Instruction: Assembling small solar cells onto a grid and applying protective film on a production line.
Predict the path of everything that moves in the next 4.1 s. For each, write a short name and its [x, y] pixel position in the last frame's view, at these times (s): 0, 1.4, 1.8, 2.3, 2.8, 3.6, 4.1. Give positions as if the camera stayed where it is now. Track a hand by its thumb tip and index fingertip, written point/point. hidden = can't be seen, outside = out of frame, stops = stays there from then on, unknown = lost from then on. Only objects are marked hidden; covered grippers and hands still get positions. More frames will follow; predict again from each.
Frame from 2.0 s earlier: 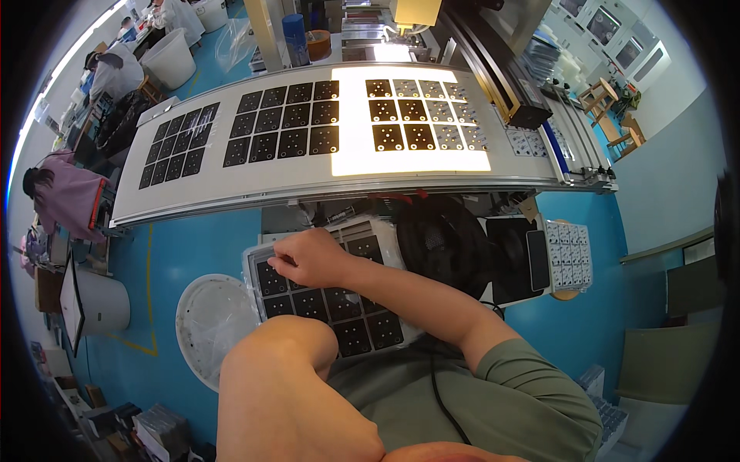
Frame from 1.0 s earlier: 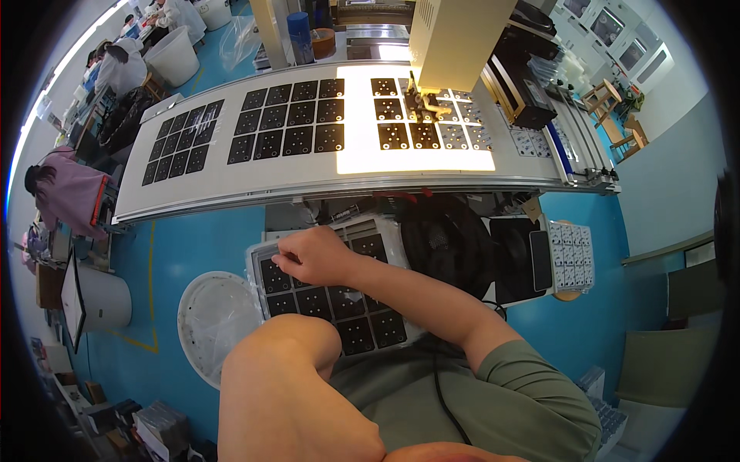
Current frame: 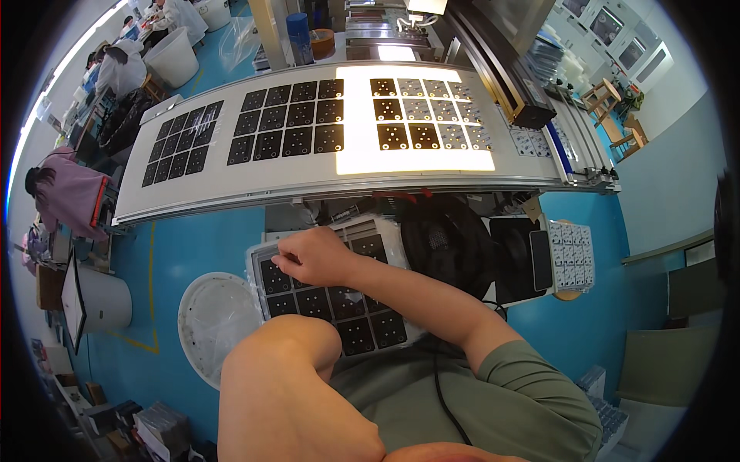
left hand: outside outside outside outside [294, 452]/outside outside outside

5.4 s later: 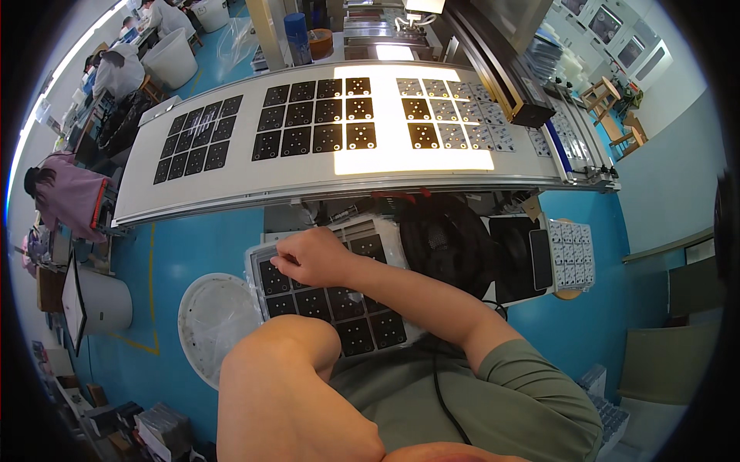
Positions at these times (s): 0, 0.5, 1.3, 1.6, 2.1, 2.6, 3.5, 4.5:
left hand: outside outside outside outside [351, 461]/outside outside outside outside

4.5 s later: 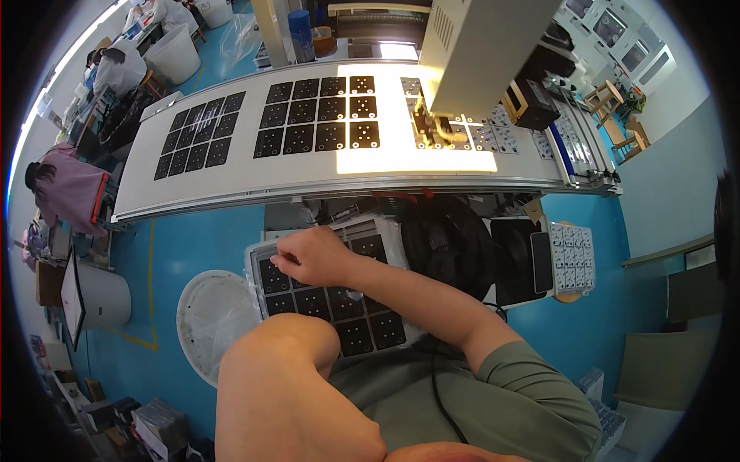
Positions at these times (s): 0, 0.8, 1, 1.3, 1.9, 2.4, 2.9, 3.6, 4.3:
film-covered sheet of gray-white cells: [564, 144] [564, 144] [564, 144] [564, 144] [564, 144] [564, 144] [589, 131] [663, 163] [594, 255]
left hand: outside outside outside outside outside outside/[330, 460] outside/[394, 461] outside outside/[463, 451]

